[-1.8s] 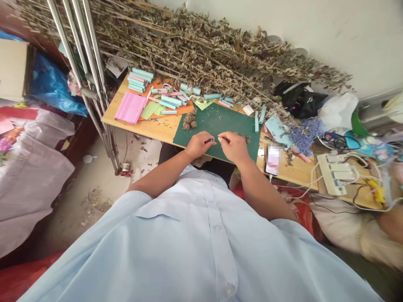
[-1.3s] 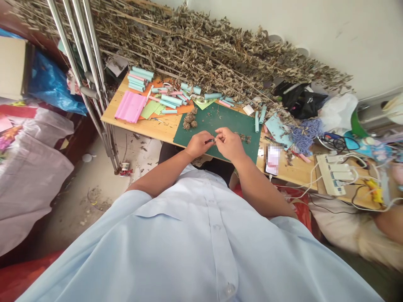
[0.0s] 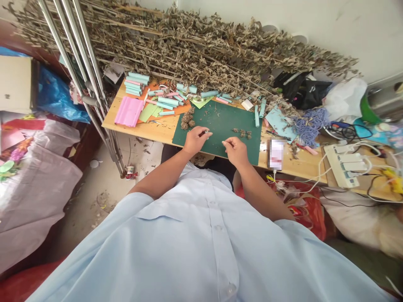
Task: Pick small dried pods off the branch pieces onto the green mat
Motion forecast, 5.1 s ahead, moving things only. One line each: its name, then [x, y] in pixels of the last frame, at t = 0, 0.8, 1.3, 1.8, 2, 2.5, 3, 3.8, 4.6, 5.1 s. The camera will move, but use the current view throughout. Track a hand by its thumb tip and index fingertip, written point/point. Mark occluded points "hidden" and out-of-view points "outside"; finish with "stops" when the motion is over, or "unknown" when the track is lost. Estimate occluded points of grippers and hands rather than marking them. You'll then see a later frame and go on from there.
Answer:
light blue paper tube: [207, 134] [201, 132] [202, 132] [202, 132] [202, 131] [203, 132] [204, 131] [213, 122] [213, 135] [214, 138]
left hand: [212, 133]/[209, 132] [202, 124]/[200, 127] [203, 125]/[201, 128] [204, 126]/[202, 129] [204, 126]/[202, 129] [205, 127]/[202, 128] [204, 125]/[201, 127] [211, 109]/[213, 120] [219, 137]/[216, 133] [219, 140]/[217, 138]
right hand: [224, 142]/[225, 145] [203, 155]/[201, 140] [221, 164]/[216, 151] [215, 154]/[208, 143] [214, 144]/[210, 132] [212, 151]/[213, 134] [212, 146]/[210, 132] [226, 140]/[225, 142] [229, 143]/[225, 146] [235, 132]/[234, 128]

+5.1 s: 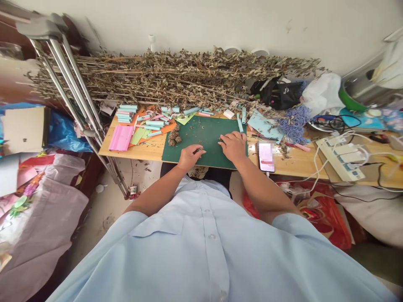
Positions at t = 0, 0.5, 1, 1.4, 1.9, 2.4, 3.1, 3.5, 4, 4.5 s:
small dried herb clump: [221, 139] [221, 139] [221, 138] [221, 139] [221, 139] [221, 140] [220, 141] [221, 141] [204, 148] [202, 149]
right hand: [221, 142]/[220, 138] [221, 139]/[218, 142] [225, 138]/[222, 137] [218, 137]/[222, 139] [222, 141]/[219, 141] [224, 140]/[219, 136] [220, 140]/[216, 140] [221, 140]/[218, 143] [205, 147]/[205, 147] [203, 149]/[203, 148]

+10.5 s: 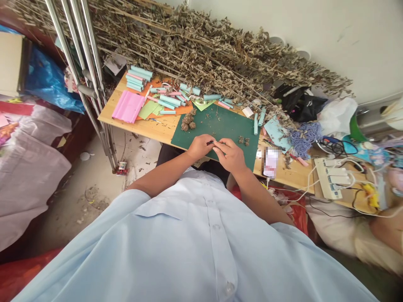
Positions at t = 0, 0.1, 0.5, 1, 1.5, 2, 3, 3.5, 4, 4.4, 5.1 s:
right hand: [216, 148]/[213, 143] [217, 147]/[214, 142] [219, 145]/[216, 144] [218, 148]/[214, 143] [218, 148]/[215, 143] [217, 148]/[215, 140] [216, 143]/[215, 135] [218, 142]/[218, 131] [221, 142]/[220, 133] [218, 147]/[213, 139] [216, 141]/[213, 134]

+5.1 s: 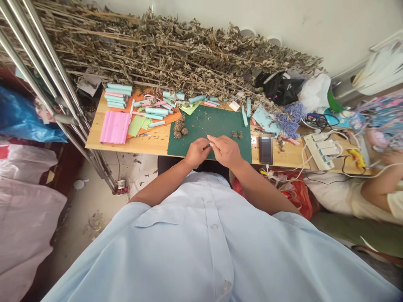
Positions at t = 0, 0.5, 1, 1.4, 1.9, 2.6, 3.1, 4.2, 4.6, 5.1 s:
right hand: [212, 143]/[207, 136] [232, 145]/[231, 144] [231, 136]/[233, 136] [229, 141]/[228, 140] [231, 140]/[226, 139] [230, 142]/[226, 143] [231, 142]/[226, 142] [216, 143]/[213, 145] stops

